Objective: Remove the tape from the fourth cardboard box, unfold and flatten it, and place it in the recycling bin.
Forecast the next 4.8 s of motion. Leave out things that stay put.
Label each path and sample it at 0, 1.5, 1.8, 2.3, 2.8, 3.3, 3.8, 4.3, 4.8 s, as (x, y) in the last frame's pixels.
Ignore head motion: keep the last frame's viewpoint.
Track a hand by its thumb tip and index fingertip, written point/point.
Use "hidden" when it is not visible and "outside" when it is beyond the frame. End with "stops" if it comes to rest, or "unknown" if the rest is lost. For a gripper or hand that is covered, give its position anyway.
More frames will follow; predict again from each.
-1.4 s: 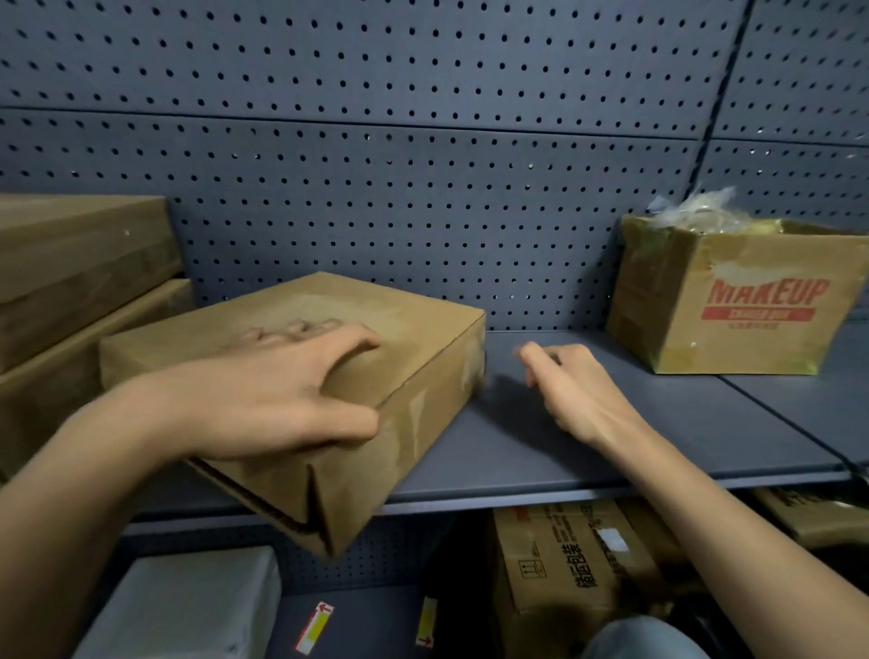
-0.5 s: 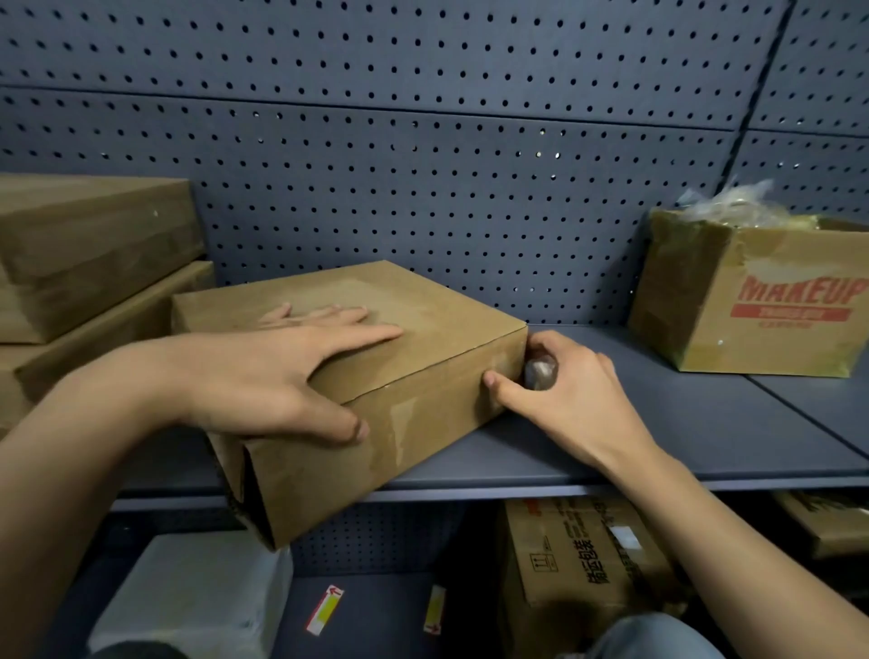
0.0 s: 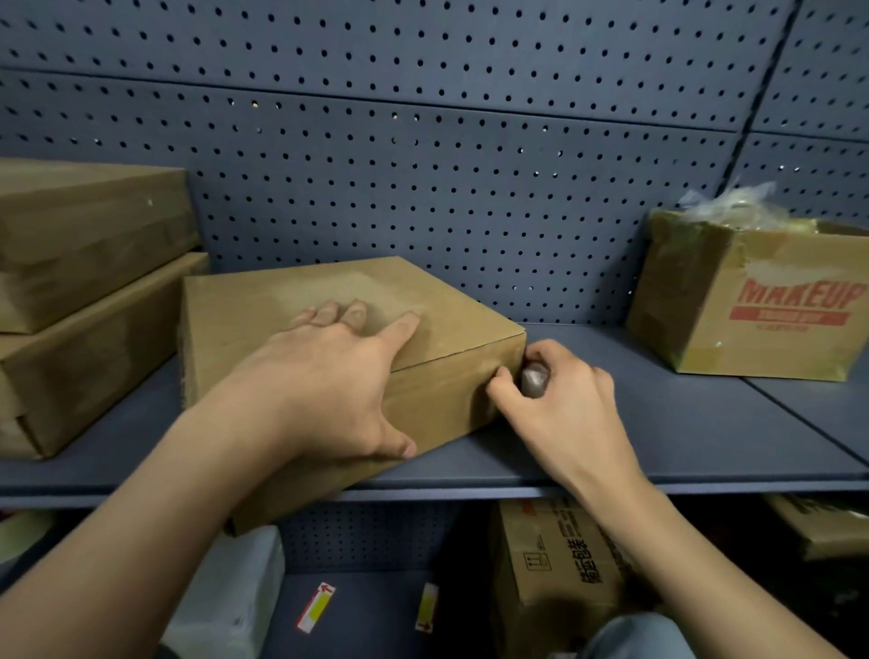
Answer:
flat brown cardboard box: (339, 360) (339, 364) (338, 362) (337, 364) (336, 364) (347, 366) (346, 366) (358, 362) (319, 348)
crumpled clear tape: (534, 379) (544, 379) (553, 387) (538, 379) (534, 376) (538, 406) (544, 393) (568, 399) (522, 428)
left hand: (430, 444)/(426, 292) (428, 440)/(429, 289) (426, 441)/(427, 292) (426, 441)/(427, 289) (425, 444)/(428, 291) (427, 447)/(431, 292) (427, 447)/(431, 291) (422, 454)/(441, 293) (444, 416)/(400, 301)
right hand: (493, 370)/(511, 375) (502, 366)/(528, 346) (492, 363)/(508, 383) (483, 359)/(484, 388) (488, 375)/(498, 402) (521, 378)/(525, 394) (515, 377)/(538, 406) (571, 375)/(544, 360) (522, 412)/(499, 401)

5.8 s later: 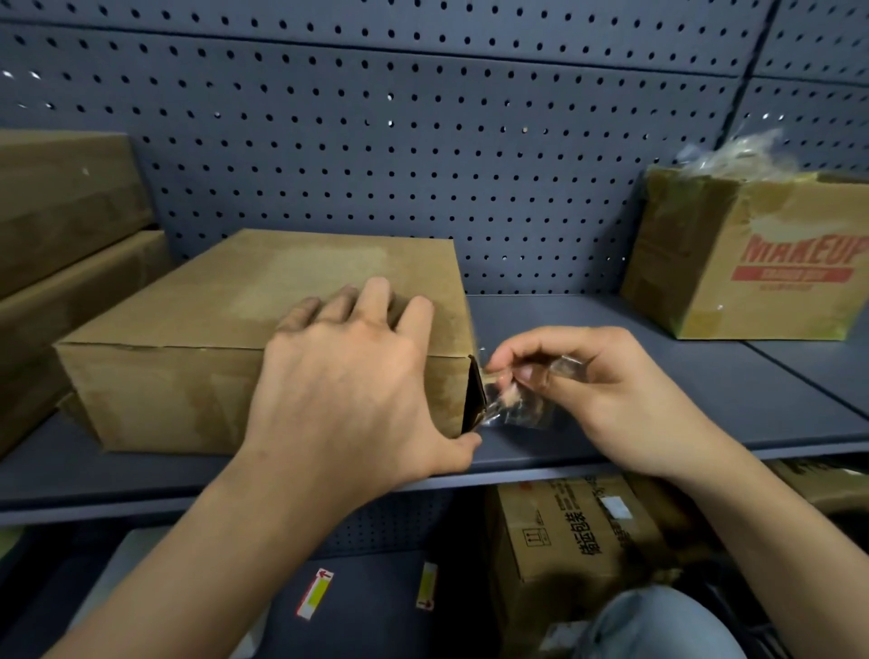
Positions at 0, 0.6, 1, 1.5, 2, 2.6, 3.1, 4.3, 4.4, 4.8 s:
flat brown cardboard box: (292, 336) (309, 326) (314, 323) (308, 326) (301, 331) (300, 336) (332, 346) (308, 339) stops
crumpled clear tape: (523, 398) (550, 352) (538, 335) (542, 319) (513, 327) (525, 340) (560, 337) (541, 354) (547, 355) (551, 356)
left hand: (479, 453)/(397, 355) (475, 449)/(406, 350) (471, 456)/(409, 344) (464, 484)/(410, 341) (442, 506)/(398, 340) (494, 427)/(428, 306) (440, 429)/(452, 272) (487, 398)/(435, 297) (476, 404)/(441, 280) (468, 403)/(452, 267)
right hand: (518, 366)/(493, 375) (566, 329)/(546, 333) (489, 347)/(530, 359) (561, 300)/(567, 283) (489, 297)/(490, 287) (468, 347)/(499, 345) (525, 338)/(534, 348) (478, 383)/(512, 364) (489, 363)/(519, 368) (511, 359)/(534, 376)

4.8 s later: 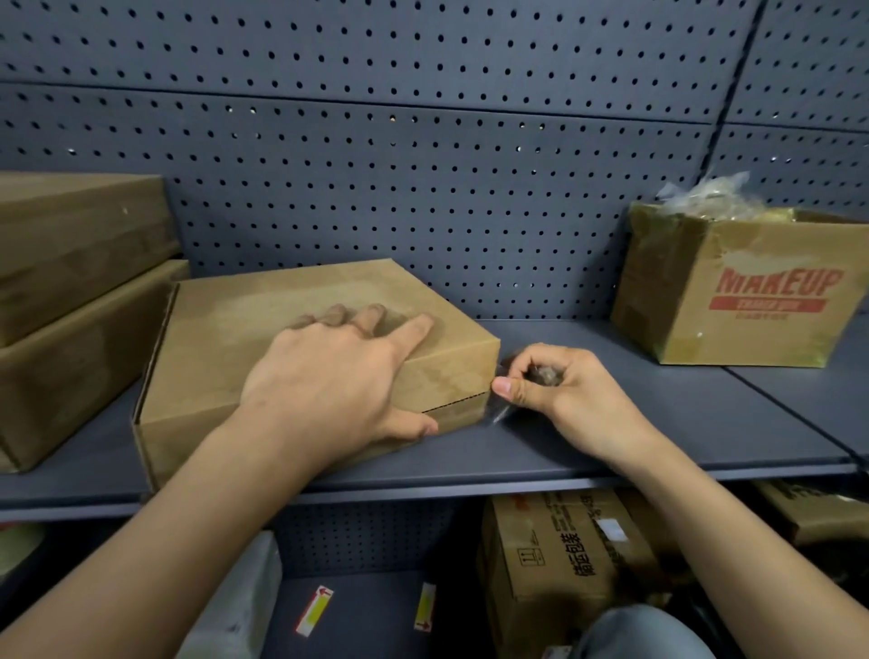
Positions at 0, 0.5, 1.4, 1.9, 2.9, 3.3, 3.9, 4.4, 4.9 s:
flat brown cardboard box: (312, 360) (302, 367) (389, 362) (428, 351) (425, 340) (423, 352) (425, 371) (409, 377) (411, 356)
crumpled clear tape: (532, 379) (553, 379) (562, 331) (598, 340) (690, 206) hidden hidden hidden hidden
left hand: (451, 420)/(441, 298) (431, 452)/(444, 301) (510, 466)/(536, 309) (549, 468)/(573, 309) (552, 498)/(577, 308) (538, 478)/(574, 308) (508, 466)/(519, 321) (503, 405)/(480, 374) (335, 383)/(297, 237)
right hand: (495, 381)/(517, 397) (561, 360)/(541, 359) (568, 323)/(582, 316) (608, 322)/(597, 311) (710, 201)/(702, 206) (705, 202)/(703, 193) (577, 379)/(546, 306) (550, 399)/(524, 382) (559, 335)/(539, 362)

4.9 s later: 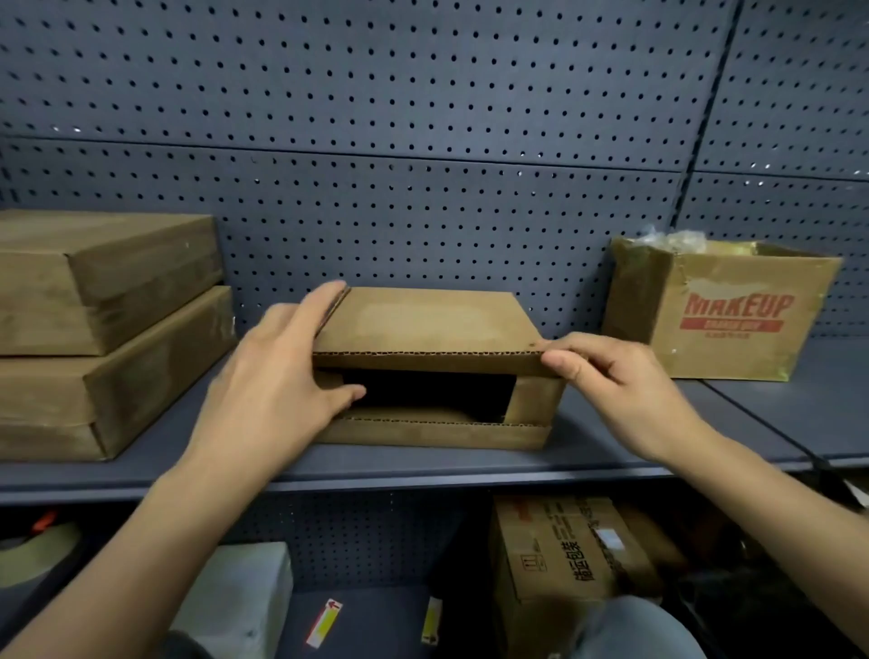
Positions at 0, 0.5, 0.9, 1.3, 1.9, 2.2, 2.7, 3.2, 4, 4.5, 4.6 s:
flat brown cardboard box: (432, 364) (422, 360) (418, 366) (419, 367) (425, 376) (445, 386) (439, 385) (441, 379) (433, 395) (431, 391) (413, 389)
left hand: (369, 387)/(344, 270) (353, 384)/(204, 295) (336, 406)/(247, 285) (292, 410)/(314, 341) (250, 414)/(302, 364) (264, 404)/(312, 355) (433, 341)/(418, 312) (440, 381)/(451, 368) (389, 360)/(353, 328) (345, 343)/(351, 319) (341, 335)/(349, 320)
right hand: (550, 347)/(535, 371) (485, 403)/(554, 330) (521, 418)/(539, 339) (572, 420)/(542, 354) (569, 347)/(555, 323) (527, 316)/(552, 279) (531, 328)/(565, 326) (548, 340)/(582, 369) (520, 325)/(510, 320) (494, 346)/(486, 341) (472, 406)/(462, 360)

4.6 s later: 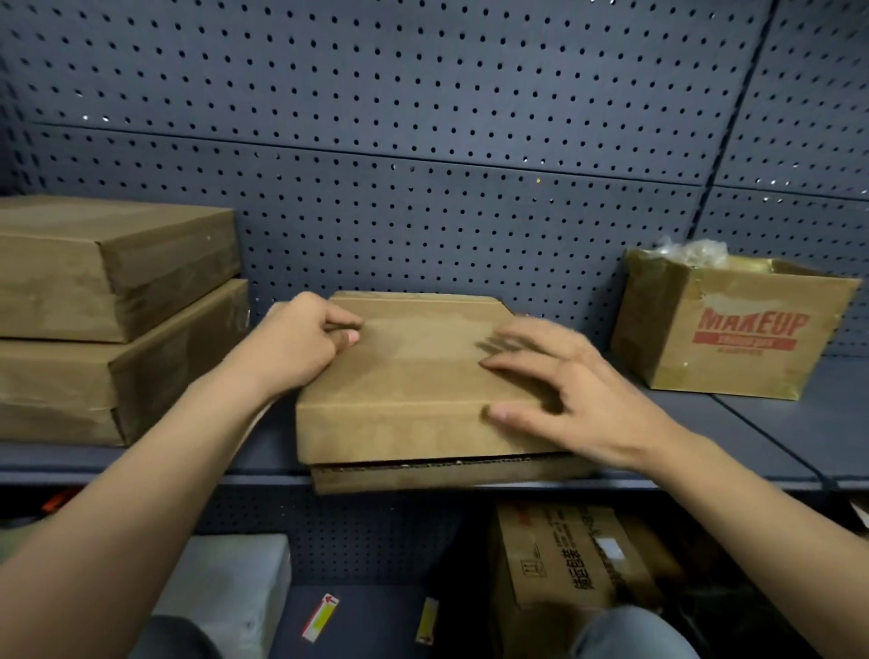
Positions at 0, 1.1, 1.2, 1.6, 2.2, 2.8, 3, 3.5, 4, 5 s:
flat brown cardboard box: (428, 390) (429, 372) (428, 369) (430, 371) (425, 369) (426, 382) (421, 382) (432, 375) (439, 381) (468, 409)
left hand: (358, 334)/(365, 319) (427, 415)/(403, 383) (425, 389)/(408, 387) (401, 402)/(383, 364) (368, 410)/(211, 296) (316, 449)/(268, 324) (296, 448)/(309, 362) (293, 425)/(322, 366) (371, 341)/(341, 296) (438, 393)/(412, 336)
right hand: (488, 410)/(477, 364) (446, 420)/(446, 364) (447, 398)/(445, 368) (456, 383)/(452, 380) (514, 437)/(522, 373) (537, 448)/(548, 349) (569, 454)/(546, 366) (571, 392)/(540, 378) (521, 344)/(540, 323) (560, 374)/(534, 338)

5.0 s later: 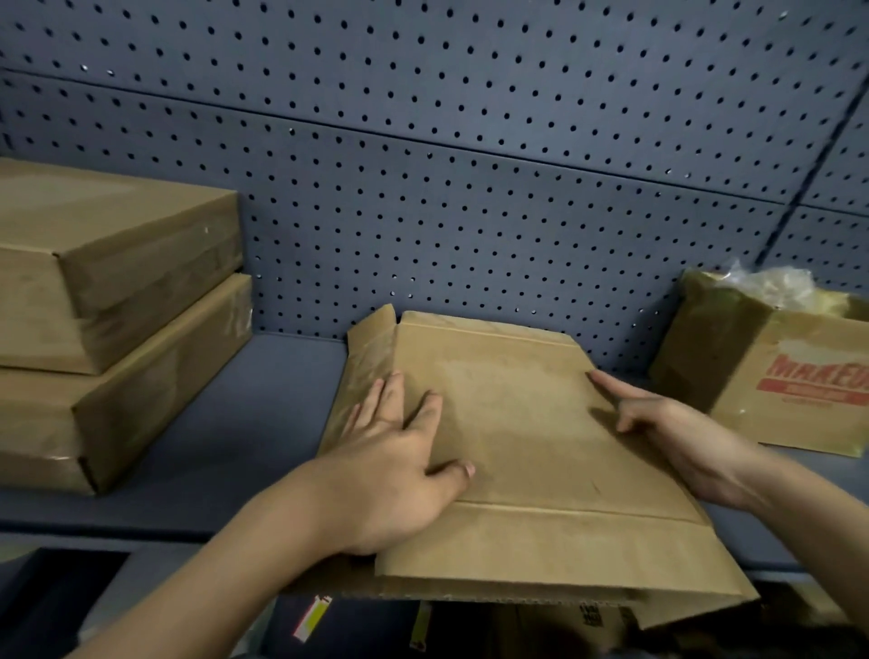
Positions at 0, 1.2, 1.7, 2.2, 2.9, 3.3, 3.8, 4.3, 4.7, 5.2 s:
flat brown cardboard box: (502, 459) (498, 467) (495, 471) (498, 482) (467, 470) (456, 468) (496, 508) (501, 514) (503, 531) (491, 530)
left hand: (476, 454)/(443, 370) (464, 477)/(444, 385) (449, 477)/(439, 381) (452, 475)/(428, 379) (422, 449)/(403, 353) (413, 447)/(394, 353) (467, 493)/(425, 390) (473, 523)/(433, 413) (488, 542)/(447, 432) (477, 533)/(447, 442)
right hand: (608, 422)/(577, 372) (539, 340)/(556, 366) (538, 342)/(553, 368) (543, 338)/(569, 378) (494, 325)/(503, 365) (484, 321)/(486, 335) (512, 347)/(534, 388) (533, 356)/(549, 373) (585, 395)/(601, 380) (593, 417)/(637, 389)

